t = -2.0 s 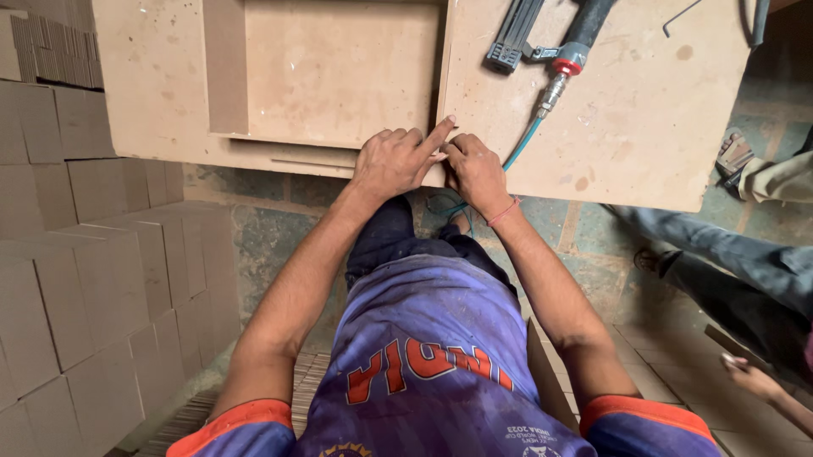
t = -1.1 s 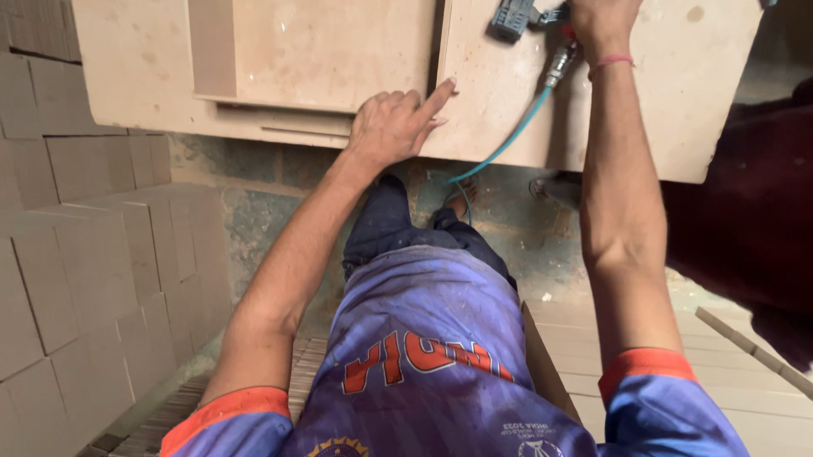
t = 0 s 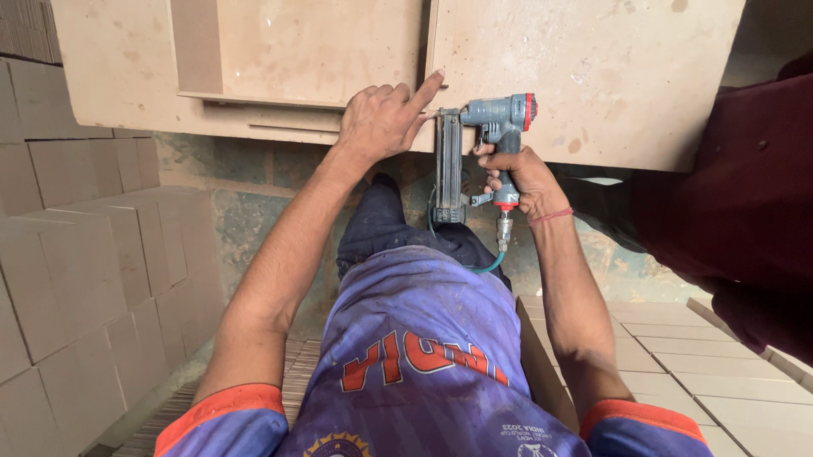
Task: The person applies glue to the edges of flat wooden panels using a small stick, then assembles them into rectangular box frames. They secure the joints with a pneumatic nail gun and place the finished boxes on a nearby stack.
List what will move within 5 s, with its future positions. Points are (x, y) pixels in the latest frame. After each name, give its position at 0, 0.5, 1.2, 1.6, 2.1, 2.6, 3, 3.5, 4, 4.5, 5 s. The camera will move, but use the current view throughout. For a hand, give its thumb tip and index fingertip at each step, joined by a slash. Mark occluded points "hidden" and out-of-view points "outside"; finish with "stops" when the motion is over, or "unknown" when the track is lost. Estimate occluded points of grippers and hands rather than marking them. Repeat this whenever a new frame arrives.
grey and red pneumatic nail gun: (485, 140) (487, 139) (495, 146) (497, 149) (502, 142) (459, 189) (458, 186) (460, 184) (461, 184) (463, 183) (468, 177)
left hand: (424, 118)/(439, 69) (427, 116)/(437, 64) (420, 117)/(441, 76) (419, 119)/(441, 79) (399, 148)/(406, 134) (437, 185)/(424, 177) (435, 181)/(423, 168) (437, 180)/(424, 171) (437, 182)/(423, 169) (438, 183)/(423, 169) (346, 143)/(353, 131)
right hand: (484, 162)/(479, 151) (487, 167)/(481, 153) (496, 175)/(490, 159) (497, 178)/(493, 161) (485, 167)/(507, 113) (459, 245)/(452, 187) (459, 237)/(456, 186) (464, 244)/(458, 186) (468, 256)/(458, 186) (467, 258)/(458, 185) (480, 224)/(505, 163)

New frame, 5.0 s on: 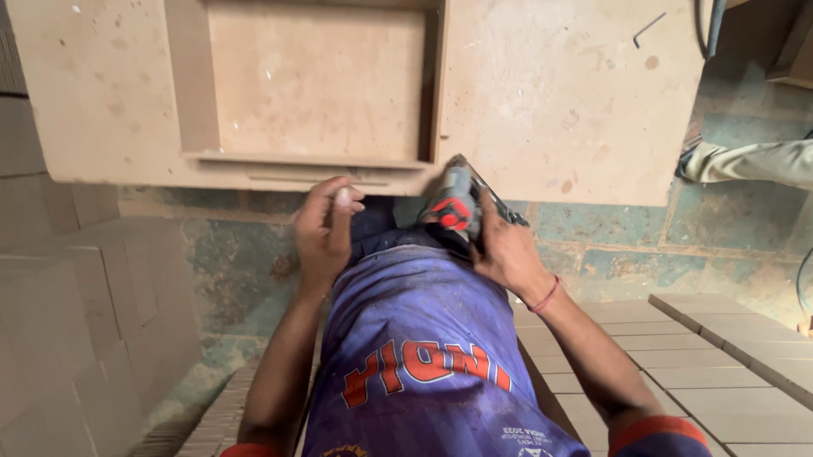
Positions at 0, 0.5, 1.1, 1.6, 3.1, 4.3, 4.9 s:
grey and red pneumatic nail gun: (462, 207) (535, 140) (507, 75) (503, 93) (519, 87) outside outside
left hand: (346, 193)/(349, 179) (404, 48)/(394, 14) (460, 15)/(455, 20) (455, 50)/(454, 44) (463, 50)/(446, 23) (468, 39)/(446, 0) (469, 40)/outside
right hand: (475, 245)/(491, 186) (526, 147)/(531, 147) (510, 90)/(506, 82) (508, 112)/(506, 98) (524, 104)/(522, 90) outside outside

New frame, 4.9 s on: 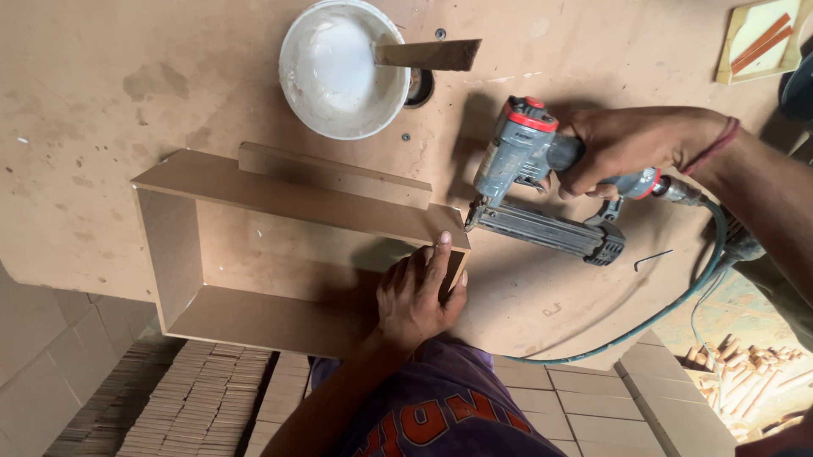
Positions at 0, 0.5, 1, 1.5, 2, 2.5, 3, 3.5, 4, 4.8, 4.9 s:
grey and red pneumatic nail gun: (539, 180) (553, 193) (557, 175) (550, 207) (298, 71) (188, 21) outside outside outside outside outside
left hand: (461, 276)/(446, 232) (465, 280)/(449, 236) (455, 277)/(431, 231) (110, 200)/(13, 134) (118, 161)/(96, 84) (119, 135)/(68, 49) (105, 129)/(62, 40) (96, 111)/(52, 34) (90, 109)/(65, 49) (110, 102)/(75, 51) (109, 107)/(77, 54)
right hand: (569, 200)/(572, 195) (579, 217)/(565, 211) (592, 213)/(587, 201) (539, 253)/(568, 230) (333, 97)/(316, 27) (197, 71)/(215, 50) outside outside outside (196, 5)/outside (194, 2)/outside

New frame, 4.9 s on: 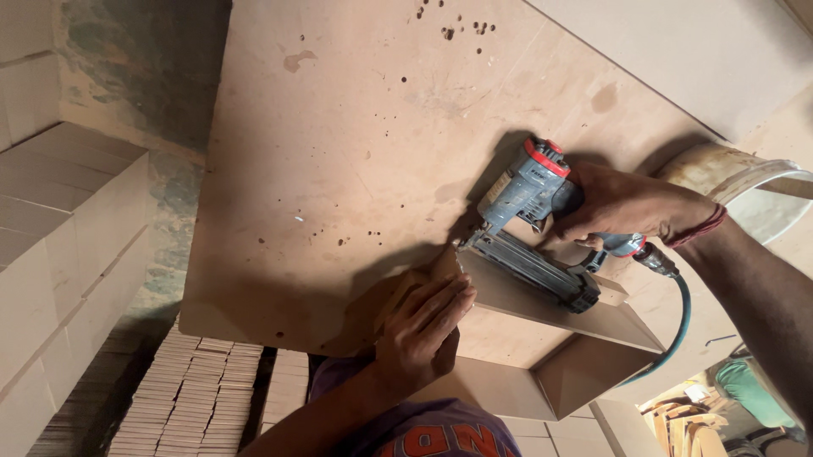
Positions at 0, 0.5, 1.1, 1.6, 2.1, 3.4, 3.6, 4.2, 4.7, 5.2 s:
grey and red pneumatic nail gun: (540, 217) (540, 217) (538, 217) (541, 232) (554, 234) (515, 218) (480, 222) (313, 226) (323, 212) (321, 213)
left hand: (457, 311)/(470, 286) (455, 310)/(469, 284) (446, 313)/(465, 285) (447, 320)/(464, 296) (440, 309)/(438, 283) (399, 250)/(380, 199) (395, 256)/(362, 192) (247, 158)/(295, 149) (273, 154)/(330, 156) (282, 153)/(327, 161)
right hand: (545, 241)/(533, 202) (549, 240)/(538, 221) (546, 238)/(533, 203) (550, 255)/(540, 232) (566, 265)/(566, 251) (541, 261)/(509, 209) (482, 276)/(495, 219) (223, 246)/(330, 220) (246, 232)/(343, 223) (244, 240)/(344, 228)

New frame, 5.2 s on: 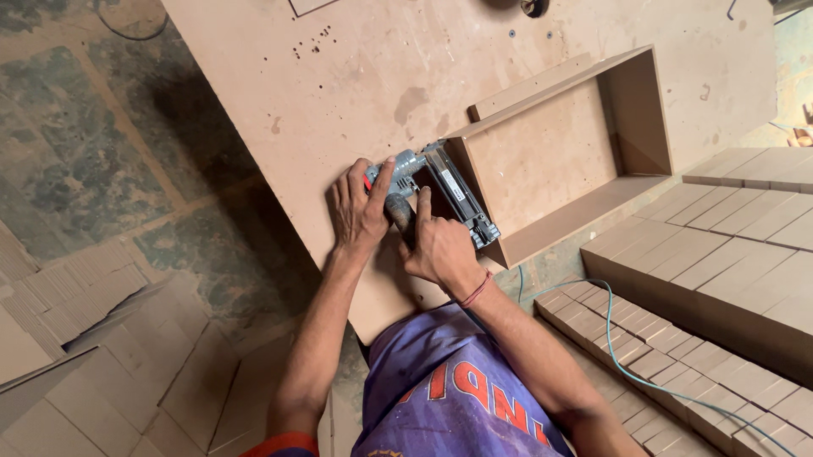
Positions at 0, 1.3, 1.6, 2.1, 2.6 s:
grey and red pneumatic nail gun: (417, 190) (438, 223) (550, 255) (598, 291) (669, 260)
left hand: (376, 192)/(390, 157) (395, 204)/(368, 179) (460, 244)/(473, 195) (485, 235)/(521, 215) (546, 174)/(577, 153)
right hand: (405, 245)/(434, 187) (432, 279)/(466, 207) (541, 316)/(577, 246) (586, 321)/(610, 291) (645, 276)/(660, 263)

